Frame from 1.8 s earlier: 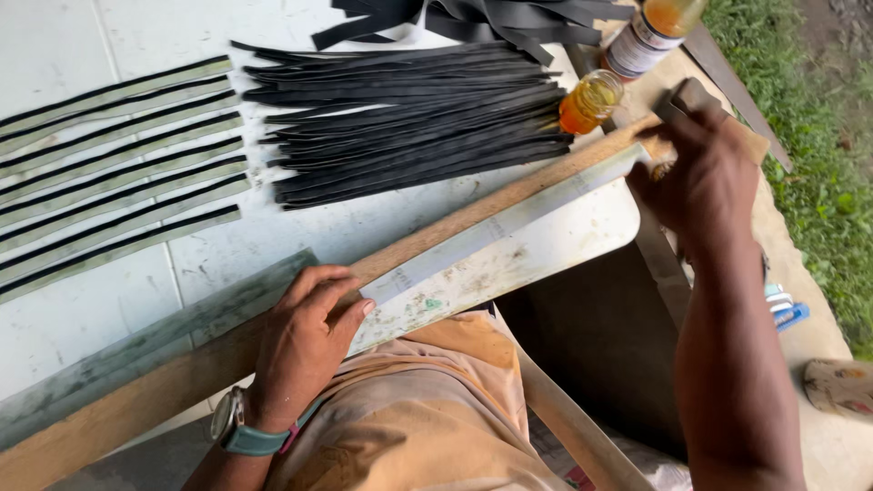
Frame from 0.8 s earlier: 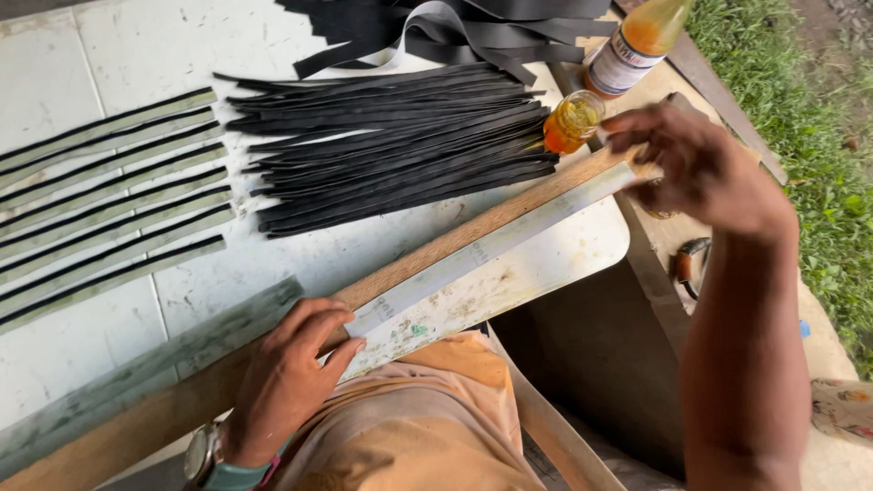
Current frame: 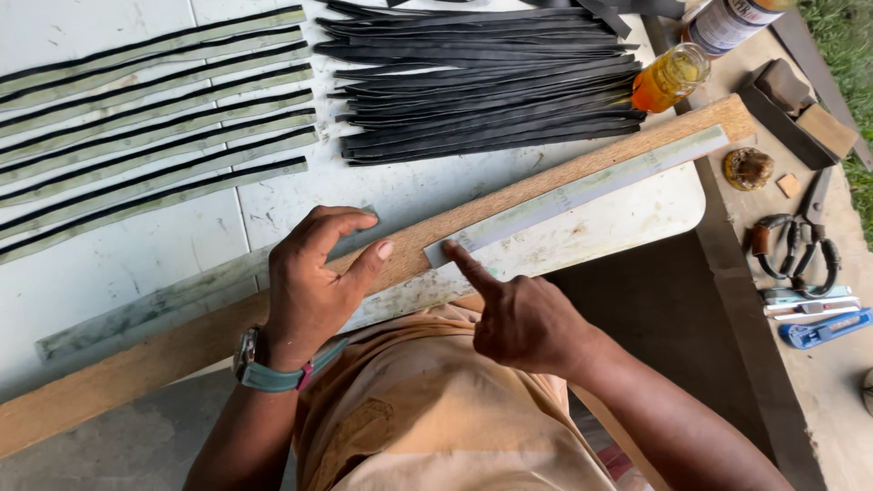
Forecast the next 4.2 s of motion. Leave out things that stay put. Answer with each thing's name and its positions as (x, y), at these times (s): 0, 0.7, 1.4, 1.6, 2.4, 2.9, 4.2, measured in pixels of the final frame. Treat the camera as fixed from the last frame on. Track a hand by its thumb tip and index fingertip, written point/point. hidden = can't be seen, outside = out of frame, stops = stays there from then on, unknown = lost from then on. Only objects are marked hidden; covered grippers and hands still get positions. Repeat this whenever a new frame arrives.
left hand: (385, 244)/(368, 221) (394, 242)/(390, 230) (410, 250)/(406, 226) (397, 255)/(389, 227) (382, 244)/(373, 223) (393, 248)/(384, 222) (399, 262)/(390, 240)
right hand: (509, 308)/(477, 224) (490, 285)/(451, 234) (528, 236)/(516, 194) (671, 103)/(682, 71) (571, 267)/(580, 173) (477, 322)/(441, 235) (707, 210)/(717, 150)

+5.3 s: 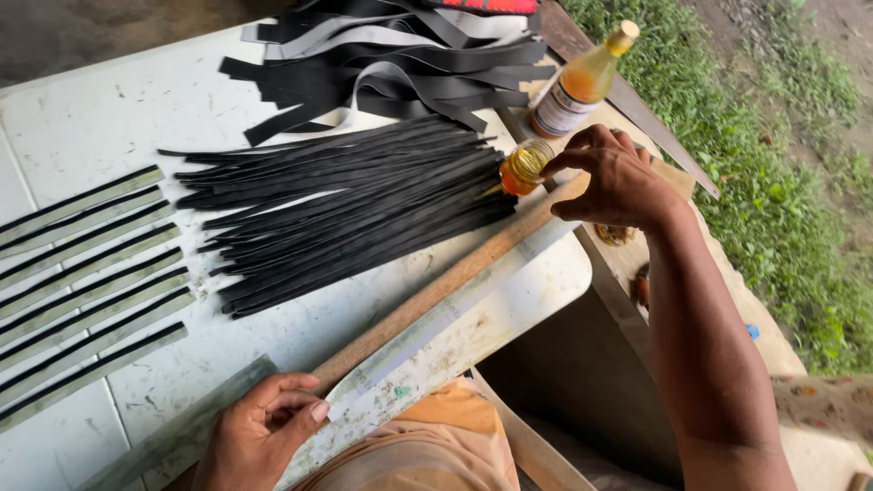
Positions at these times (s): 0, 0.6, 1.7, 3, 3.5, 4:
pale grey-green flat strip: (452, 306) (481, 325) (440, 359) (446, 349) (428, 385) (417, 389)
left hand: (323, 406)/(316, 382) (310, 410)/(300, 381) (316, 396)/(297, 361) (312, 391)/(291, 358) (320, 389)/(302, 362) (317, 389)/(302, 365)
right hand: (563, 211)/(555, 168) (607, 296)/(591, 212) (451, 441)/(415, 341) (483, 435)/(456, 307) (397, 490)/(366, 371) (421, 423)/(400, 355)

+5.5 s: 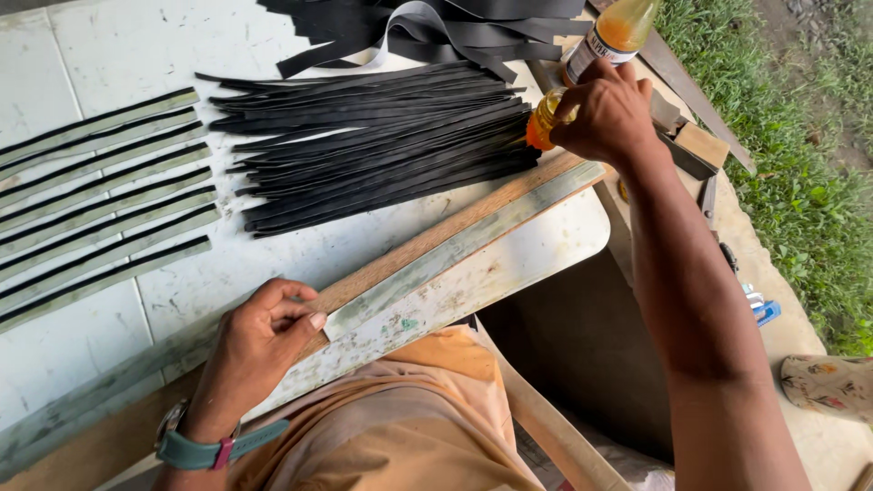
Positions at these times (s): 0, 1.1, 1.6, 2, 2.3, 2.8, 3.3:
left hand: (319, 317)/(313, 300) (321, 318)/(309, 294) (326, 302)/(307, 278) (321, 300)/(305, 277) (320, 296)/(308, 279) (308, 295)/(316, 285) (309, 302)/(304, 280)
right hand: (568, 143)/(563, 127) (521, 314)/(487, 241) (480, 305)/(442, 251) (425, 344)/(398, 286) (395, 337)/(345, 291) (596, 137)/(599, 107) (555, 135)/(555, 108)

